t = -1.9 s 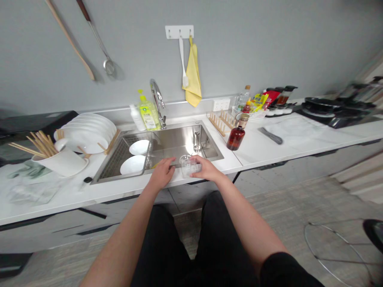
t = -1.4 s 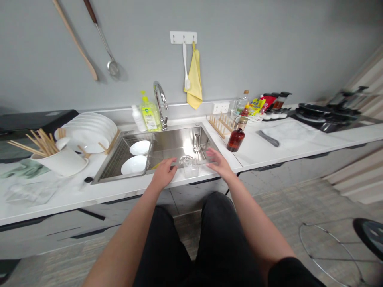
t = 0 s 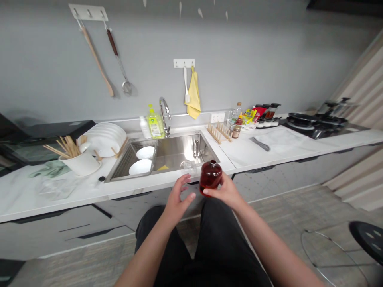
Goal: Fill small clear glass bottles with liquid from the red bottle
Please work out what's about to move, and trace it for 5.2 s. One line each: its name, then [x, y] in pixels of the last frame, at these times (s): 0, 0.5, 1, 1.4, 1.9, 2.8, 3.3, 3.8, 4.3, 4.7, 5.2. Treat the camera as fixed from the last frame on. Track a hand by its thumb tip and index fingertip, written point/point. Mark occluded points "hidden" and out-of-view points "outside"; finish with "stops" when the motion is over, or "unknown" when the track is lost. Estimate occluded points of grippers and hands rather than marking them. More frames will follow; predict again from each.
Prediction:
dark red bottle: [210, 178] [175, 202] [155, 198] [154, 186] [164, 144] [169, 143] stops
small clear square bottle: [190, 167] [190, 167] [190, 167] [189, 168] [186, 141] [181, 143] [181, 144] stops
left hand: [193, 192]/[189, 176] [186, 214]/[177, 193] [164, 202]/[156, 194] [162, 191]/[153, 183] [171, 148]/[164, 140] [172, 149]/[170, 139] [171, 149]/[168, 140] [170, 148]/[169, 140] [169, 147]/[170, 139] stops
right hand: [203, 190]/[206, 171] [174, 224]/[171, 195] [197, 180]/[201, 162] [189, 175]/[192, 156] [186, 147]/[186, 137] [181, 148]/[181, 139] [181, 148]/[180, 140] stops

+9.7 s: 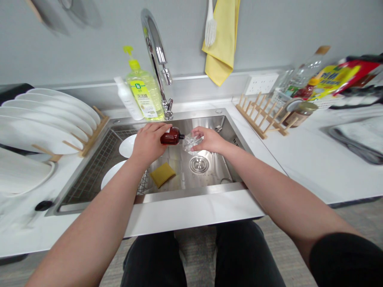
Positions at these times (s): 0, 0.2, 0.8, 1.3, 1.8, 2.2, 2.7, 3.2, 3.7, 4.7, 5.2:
small clear square bottle: [193, 142] [192, 141] [192, 141] [192, 142] [192, 141] [192, 141] [193, 142] [192, 142] [192, 142] [197, 130] [281, 155]
left hand: [167, 141]/[172, 126] [167, 141]/[172, 125] [166, 140]/[171, 125] [166, 140]/[171, 125] [165, 141]/[172, 125] [167, 141]/[172, 125] [167, 140]/[172, 125] [166, 141]/[173, 125] [167, 141]/[172, 125] [174, 141]/[166, 121] [174, 143]/[167, 122]
right hand: [191, 150]/[190, 134] [191, 150]/[190, 135] [191, 150]/[191, 135] [191, 150]/[190, 134] [191, 150]/[190, 134] [191, 150]/[190, 134] [190, 151]/[190, 134] [191, 150]/[190, 134] [191, 150]/[189, 134] [198, 141]/[202, 120] [285, 172]/[288, 137]

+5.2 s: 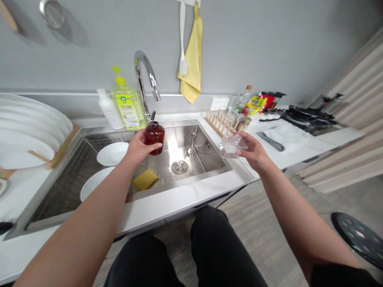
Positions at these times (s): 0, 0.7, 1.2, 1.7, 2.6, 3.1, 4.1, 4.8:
dark red bottle: [154, 138] [158, 140] [164, 140] [162, 194] [163, 198] stops
small clear square bottle: [232, 145] [240, 151] [240, 150] [240, 151] [241, 152] [243, 151] [256, 175] outside
left hand: [162, 145]/[154, 129] [164, 148]/[156, 130] [176, 151]/[161, 129] [177, 202]/[157, 180] [127, 223]/[103, 195] outside outside outside
right hand: [234, 153]/[235, 135] [238, 155]/[245, 146] [236, 155]/[244, 145] [237, 158]/[243, 144] [238, 157]/[245, 149] [240, 157]/[247, 147] [253, 185]/[257, 166] outside/[259, 264]

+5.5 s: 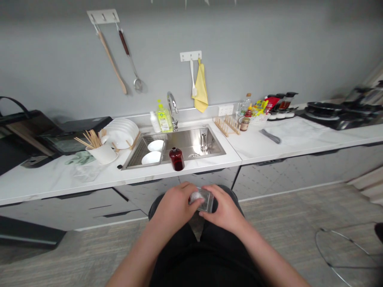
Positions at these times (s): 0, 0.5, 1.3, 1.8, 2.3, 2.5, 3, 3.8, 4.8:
small clear square bottle: [205, 200] [202, 207] [202, 208] [205, 209] [207, 210] [204, 208] [204, 209] [203, 205] [241, 142]
white pump cap with tube: [196, 196] [195, 204] [197, 204] [197, 203] [197, 203] [197, 202] [198, 203] [202, 200] [241, 138]
left hand: [199, 199]/[197, 197] [199, 210]/[203, 195] [201, 211]/[201, 196] [195, 212]/[204, 206] [199, 214]/[210, 199] [201, 208]/[198, 193] [199, 206]/[200, 195] [194, 199]/[198, 185] [153, 155]/[154, 159]
right hand: [203, 212]/[201, 190] [201, 219]/[199, 196] [203, 217]/[198, 197] [204, 218]/[199, 198] [204, 218]/[199, 200] [204, 217]/[199, 197] [203, 218]/[198, 197] [208, 217]/[202, 195] [237, 142]/[248, 138]

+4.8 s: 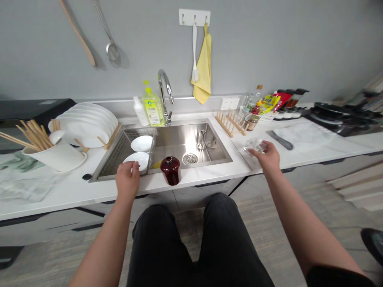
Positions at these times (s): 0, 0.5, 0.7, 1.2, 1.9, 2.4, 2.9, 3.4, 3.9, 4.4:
small clear square bottle: [254, 148] [246, 141] stops
white pump cap with tube: [254, 143] [247, 137] stops
small clear square bottle with white pump: [25, 190] [25, 190] [25, 190] [25, 190] [21, 188] [90, 221] [202, 253] [198, 245] [197, 239] [194, 244]
left hand: [137, 163]/[139, 168] [141, 164]/[138, 165] [141, 165]/[138, 165] [137, 166]/[136, 165] [46, 189]/[5, 194] [99, 233]/[76, 228] [207, 282]/[212, 257] [212, 279]/[197, 238] [200, 260]/[191, 224] [202, 266]/[191, 226]
right hand: [248, 149]/[261, 143] [240, 144]/[252, 140] [240, 144]/[252, 139] [231, 171]/[247, 158] [212, 192]/[210, 185] [203, 200]/[202, 182] outside/[199, 248] [196, 280]/[202, 249] [196, 276]/[199, 241] outside/[197, 249]

